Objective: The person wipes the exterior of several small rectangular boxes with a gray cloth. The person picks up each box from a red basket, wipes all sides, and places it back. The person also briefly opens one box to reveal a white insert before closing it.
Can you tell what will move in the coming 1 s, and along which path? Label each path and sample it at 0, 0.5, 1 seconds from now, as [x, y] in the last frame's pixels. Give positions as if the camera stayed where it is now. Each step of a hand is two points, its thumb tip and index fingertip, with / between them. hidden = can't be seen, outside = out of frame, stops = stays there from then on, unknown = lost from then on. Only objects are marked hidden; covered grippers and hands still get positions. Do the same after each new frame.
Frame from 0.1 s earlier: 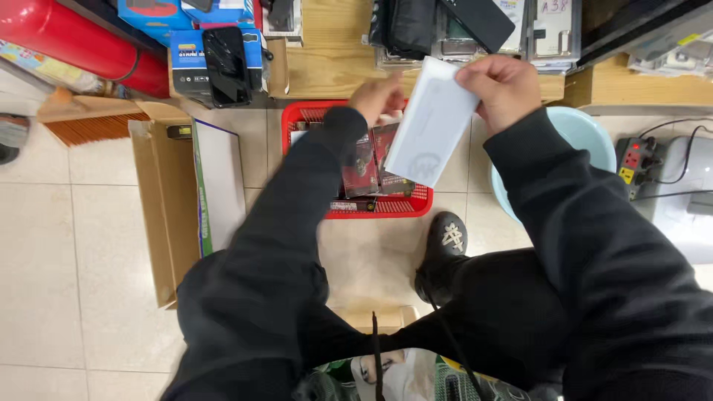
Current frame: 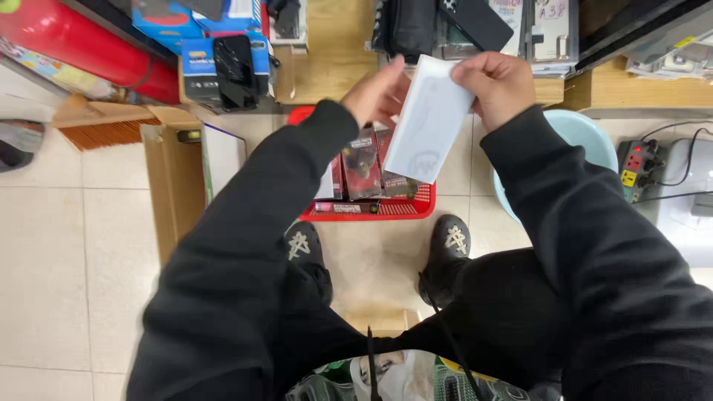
white rectangular packets: [430, 119] [361, 59] [358, 158]
left hand: [404, 67]/[411, 98] [363, 66]/[353, 56] [357, 162]/[348, 157]
right hand: [453, 69]/[457, 74] [381, 75]/[394, 81] [366, 169]/[373, 167]

